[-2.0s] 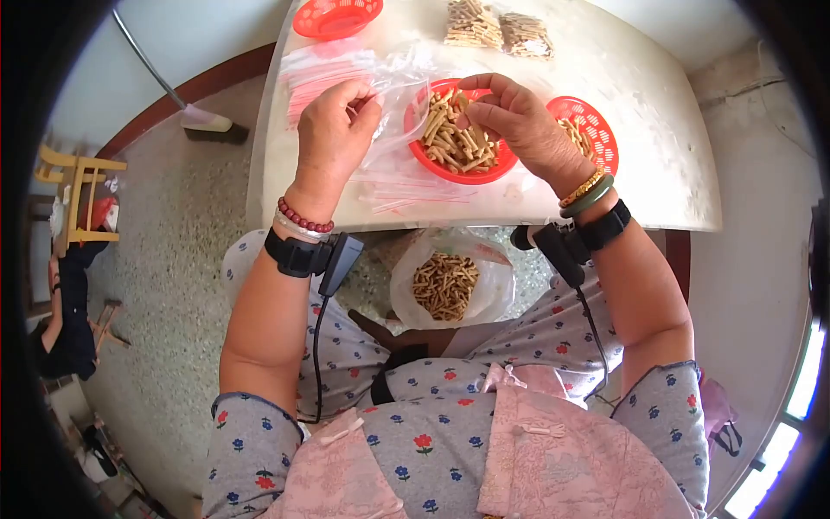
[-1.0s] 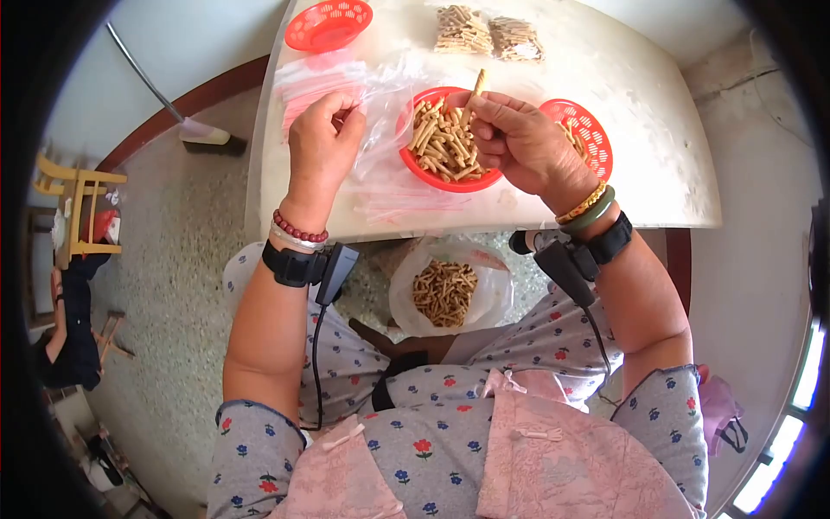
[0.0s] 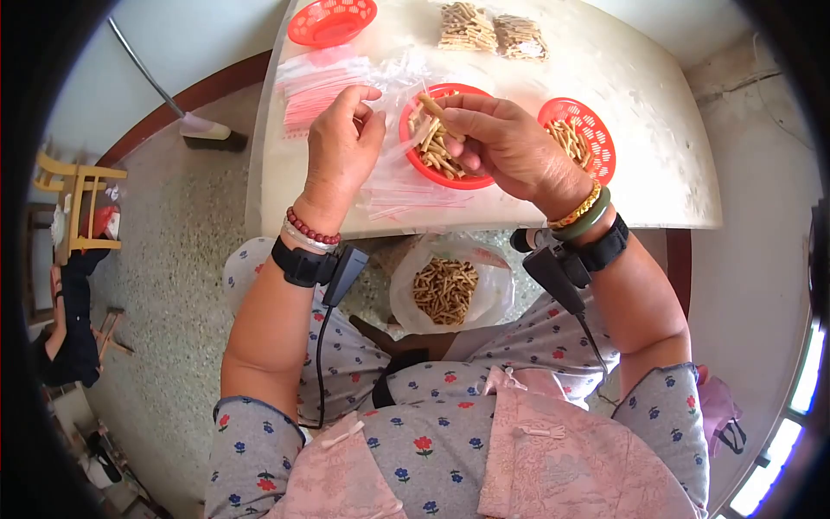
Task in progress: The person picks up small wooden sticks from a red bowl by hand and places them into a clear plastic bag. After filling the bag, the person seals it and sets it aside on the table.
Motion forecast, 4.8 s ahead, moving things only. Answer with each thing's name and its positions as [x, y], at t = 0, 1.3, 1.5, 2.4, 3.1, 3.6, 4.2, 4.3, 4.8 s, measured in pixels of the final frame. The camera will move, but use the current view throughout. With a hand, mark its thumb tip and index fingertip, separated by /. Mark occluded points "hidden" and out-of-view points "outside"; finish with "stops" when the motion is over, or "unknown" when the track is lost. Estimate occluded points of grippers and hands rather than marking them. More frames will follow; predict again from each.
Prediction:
clear plastic zip bag: [397, 119] [391, 134] [384, 131] [369, 121] [385, 125] [396, 114] [404, 104] stops
small wooden stick: [437, 113] [410, 127] [386, 121] hidden hidden hidden hidden hidden hidden
left hand: [380, 116]/[377, 100] [375, 119]/[388, 108] [360, 108]/[370, 85] [329, 113]/[351, 78] [359, 122]/[379, 91] [377, 125]/[385, 91] [402, 128]/[407, 102] stops
right hand: [447, 109]/[430, 124] [414, 126]/[416, 110] [416, 122]/[407, 95] [413, 121]/[396, 103] [435, 118]/[418, 98] [453, 115]/[437, 96] [474, 148]/[468, 143] [471, 152]/[462, 148] [464, 162]/[461, 159]

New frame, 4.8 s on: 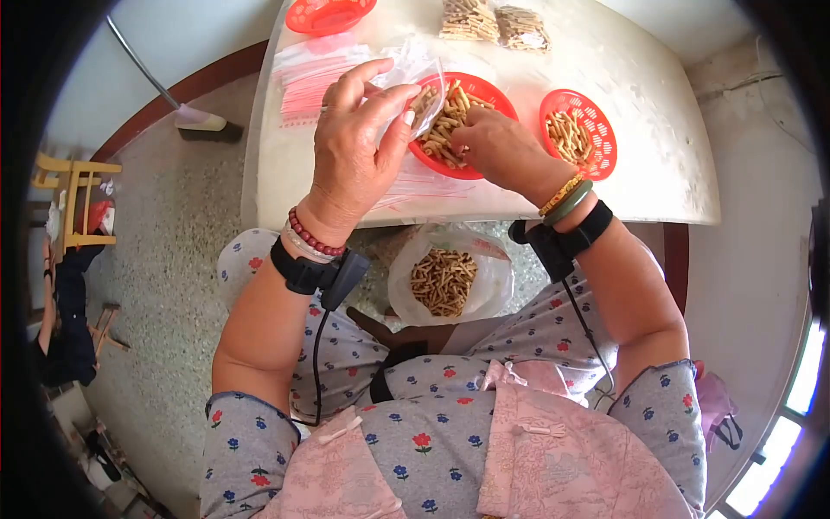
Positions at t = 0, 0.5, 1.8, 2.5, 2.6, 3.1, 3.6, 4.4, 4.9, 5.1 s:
clear plastic zip bag: [411, 86] [411, 86] [412, 88] [387, 108] [384, 106] [398, 91] [416, 86] [404, 79] [408, 75] [413, 72]
small wooden stick: hidden [480, 107] [438, 108] [383, 95] [372, 104] hidden hidden hidden hidden hidden
small wooden stick: hidden hidden hidden hidden hidden hidden hidden [464, 122] [453, 123] [447, 122]
left hand: [400, 112]/[414, 86] [408, 120]/[418, 96] [414, 115]/[405, 105] [366, 102]/[365, 87] [359, 96]/[363, 71] [370, 100]/[385, 65] [399, 116]/[409, 88] [400, 107]/[406, 79] [425, 128]/[430, 110] [425, 130]/[432, 114]
right hand: [465, 151]/[462, 148] [477, 107]/[478, 102] [449, 117]/[437, 95] [427, 115]/[415, 94] [424, 114]/[413, 92] [434, 102]/[421, 73] [477, 131]/[477, 123] [481, 119]/[488, 115] [481, 127]/[489, 118] [463, 131]/[476, 113]

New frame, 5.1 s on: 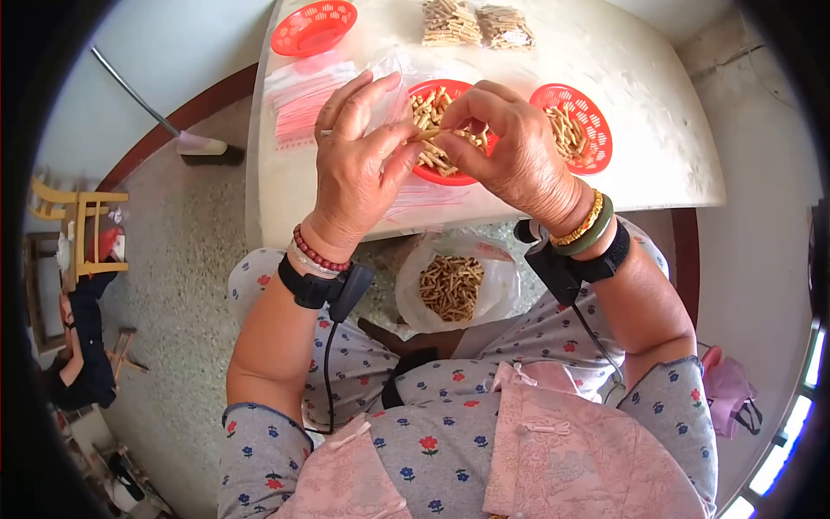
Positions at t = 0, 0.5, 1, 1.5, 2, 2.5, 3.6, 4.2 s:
clear plastic zip bag: [389, 88] [389, 97] [379, 100] [375, 98] [376, 108] [358, 97] [398, 114] [410, 109]
small wooden stick: [427, 134] [430, 130] [417, 135] [390, 108] [379, 113] hidden hidden hidden
left hand: [409, 143]/[412, 127] [411, 143]/[409, 125] [403, 133]/[402, 116] [372, 121]/[364, 113] [370, 121]/[364, 119] [336, 109]/[335, 75] [367, 130]/[369, 100] [397, 154]/[410, 132]
right hand: [441, 141]/[453, 122] [428, 145]/[432, 130] [426, 149]/[435, 133] [418, 108]/[417, 98] [396, 110]/[396, 97] [399, 103]/[397, 98] [469, 140]/[471, 141] [469, 123]/[475, 120]

